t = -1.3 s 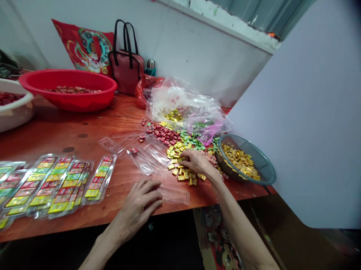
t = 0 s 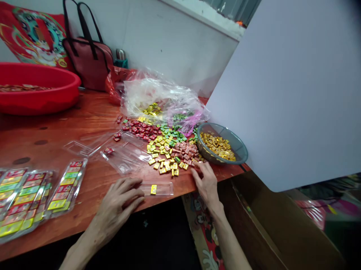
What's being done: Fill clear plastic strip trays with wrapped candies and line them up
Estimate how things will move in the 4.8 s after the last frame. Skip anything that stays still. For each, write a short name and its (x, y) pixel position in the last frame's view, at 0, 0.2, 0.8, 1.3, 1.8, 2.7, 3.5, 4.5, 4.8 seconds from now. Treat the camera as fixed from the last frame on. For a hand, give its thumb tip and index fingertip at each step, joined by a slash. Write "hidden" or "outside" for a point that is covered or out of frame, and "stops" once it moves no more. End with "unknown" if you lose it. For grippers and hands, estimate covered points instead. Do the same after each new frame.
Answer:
pink wrapped candy: (195, 162) (193, 162) (160, 189) stops
red wrapped candy: hidden hidden hidden hidden hidden (151, 136) (157, 128) (165, 189) (165, 189)
right hand: (192, 170)/(190, 165) (194, 166)/(193, 163) (165, 192)/(158, 190) (180, 170)/(176, 167) (181, 159)/(177, 157) (153, 137)/(151, 137) (159, 131)/(158, 131) (186, 166)/(183, 164) (185, 156)/(182, 156)

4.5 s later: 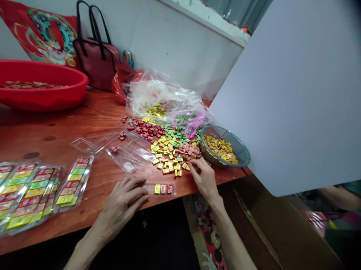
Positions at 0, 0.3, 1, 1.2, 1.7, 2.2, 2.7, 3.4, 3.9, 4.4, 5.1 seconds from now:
yellow wrapped candy: (157, 189) (157, 189) (157, 189) (150, 189) stops
pink wrapped candy: (164, 189) (164, 189) (164, 189) (156, 189) stops
red wrapped candy: (170, 189) (170, 189) (170, 189) (161, 189) stops
pink wrapped candy: hidden (188, 154) (175, 186) (169, 187) (168, 189) (169, 186) stops
green wrapped candy: hidden hidden hidden hidden (179, 160) (179, 160) (183, 171) (176, 185) (165, 188) stops
left hand: (146, 197)/(149, 196) (146, 196)/(149, 195) (147, 197)/(149, 194) (146, 196)/(150, 187) stops
right hand: (189, 167)/(186, 165) (189, 157)/(186, 157) (171, 185)/(168, 184) (166, 187)/(163, 186) (171, 186)/(168, 189) (182, 162)/(179, 160) (186, 172)/(184, 166) (179, 184)/(176, 182) (164, 186)/(161, 189) (166, 187)/(161, 186) (213, 151)/(212, 151)

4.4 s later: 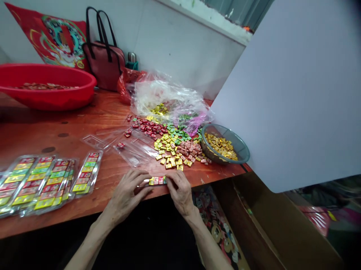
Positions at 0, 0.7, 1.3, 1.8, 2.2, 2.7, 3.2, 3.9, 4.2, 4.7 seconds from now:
pink wrapped candy: (171, 179) (171, 179) (171, 179) (171, 179) (171, 179) (171, 179) (171, 179) (171, 179) (171, 179) (163, 179)
gold wrapped candy: hidden hidden (185, 174) (184, 173) (184, 173) (184, 173) (189, 168) (193, 171) (192, 171) (166, 178)
right hand: (169, 179)/(164, 179) (214, 148)/(212, 148) (189, 176)/(187, 170) (186, 183)/(185, 181) (185, 182)/(185, 183) (185, 184)/(187, 180) (190, 169)/(188, 169) (191, 174)/(191, 169) (191, 174)/(190, 170) (168, 181)/(165, 176)

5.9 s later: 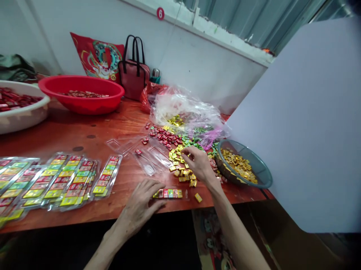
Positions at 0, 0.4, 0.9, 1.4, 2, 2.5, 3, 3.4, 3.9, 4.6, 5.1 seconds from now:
clear plastic strip tray: (168, 194) (168, 193) (168, 193) (167, 193) (170, 193) (167, 194) (164, 198) (113, 181) (106, 170) (104, 169) (101, 172)
clear plastic strip tray: hidden hidden hidden hidden hidden hidden hidden hidden hidden (154, 155) (139, 158)
red wrapped candy: hidden hidden (167, 145) (166, 146) (185, 191) (165, 182) (144, 172) (126, 165) (111, 158) (107, 156) (107, 156)
left hand: (164, 200)/(167, 187) (164, 200)/(166, 187) (164, 200)/(166, 187) (163, 199)/(166, 187) (165, 200)/(166, 187) (167, 204)/(165, 193) (157, 207)/(157, 209) (107, 193)/(108, 194) (108, 176)/(99, 173) (109, 171)/(101, 173) (120, 165)/(119, 163)
right hand: (182, 155)/(181, 156) (168, 145)/(166, 145) (168, 146)/(166, 145) (168, 148)/(166, 148) (186, 186)/(185, 188) (183, 190)/(184, 189) (178, 191)/(177, 186) (130, 162)/(124, 163) (110, 159)/(105, 159) (163, 167)/(163, 165) (147, 154)/(148, 153)

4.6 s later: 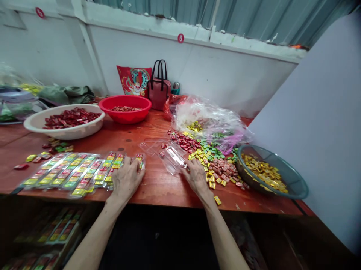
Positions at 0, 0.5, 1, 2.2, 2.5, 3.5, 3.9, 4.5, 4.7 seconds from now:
clear plastic strip tray: (176, 157) (164, 159) (174, 158) (189, 194) (189, 195) (195, 193) (192, 195) stops
gold wrapped candy: (217, 200) (217, 200) hidden (207, 196) (196, 194) (188, 193) stops
pink wrapped candy: hidden hidden hidden hidden hidden (224, 168) (200, 193) (192, 192) (192, 192)
left hand: (143, 167)/(138, 168) (151, 162)/(150, 161) (166, 159)/(165, 153) (182, 198)/(182, 197) (185, 199)/(185, 198) (186, 200)/(184, 197) (184, 198)/(184, 198) stops
right hand: (183, 168)/(183, 166) (170, 156)/(170, 155) (187, 152)/(183, 152) (207, 197)/(207, 194) (195, 196)/(198, 199) (225, 168)/(225, 168) (207, 196)/(203, 194) (195, 160)/(193, 161) (191, 151)/(190, 150)

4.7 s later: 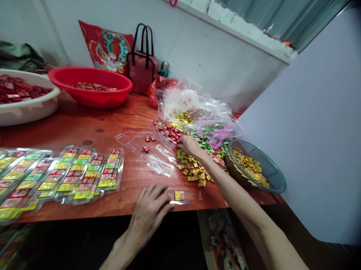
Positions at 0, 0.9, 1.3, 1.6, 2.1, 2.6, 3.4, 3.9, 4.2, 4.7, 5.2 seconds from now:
red wrapped candy: (179, 141) (187, 194) (184, 193) (181, 193) (183, 194) (184, 196) (183, 195) (182, 192) stops
left hand: (170, 201)/(171, 201) (171, 202)/(171, 201) (172, 202)/(171, 201) (172, 202)/(171, 200) (174, 203)/(171, 195) (175, 204)/(171, 187) (175, 202)/(172, 187) stops
right hand: (180, 144)/(179, 144) (189, 193)/(188, 197) (186, 193)/(183, 196) (185, 193)/(182, 194) (190, 195)/(184, 193) (192, 197)/(186, 194) (191, 197)/(186, 196) (213, 189)/(208, 186) (230, 172)/(225, 170) (207, 171)/(204, 169) (186, 171)/(187, 171)

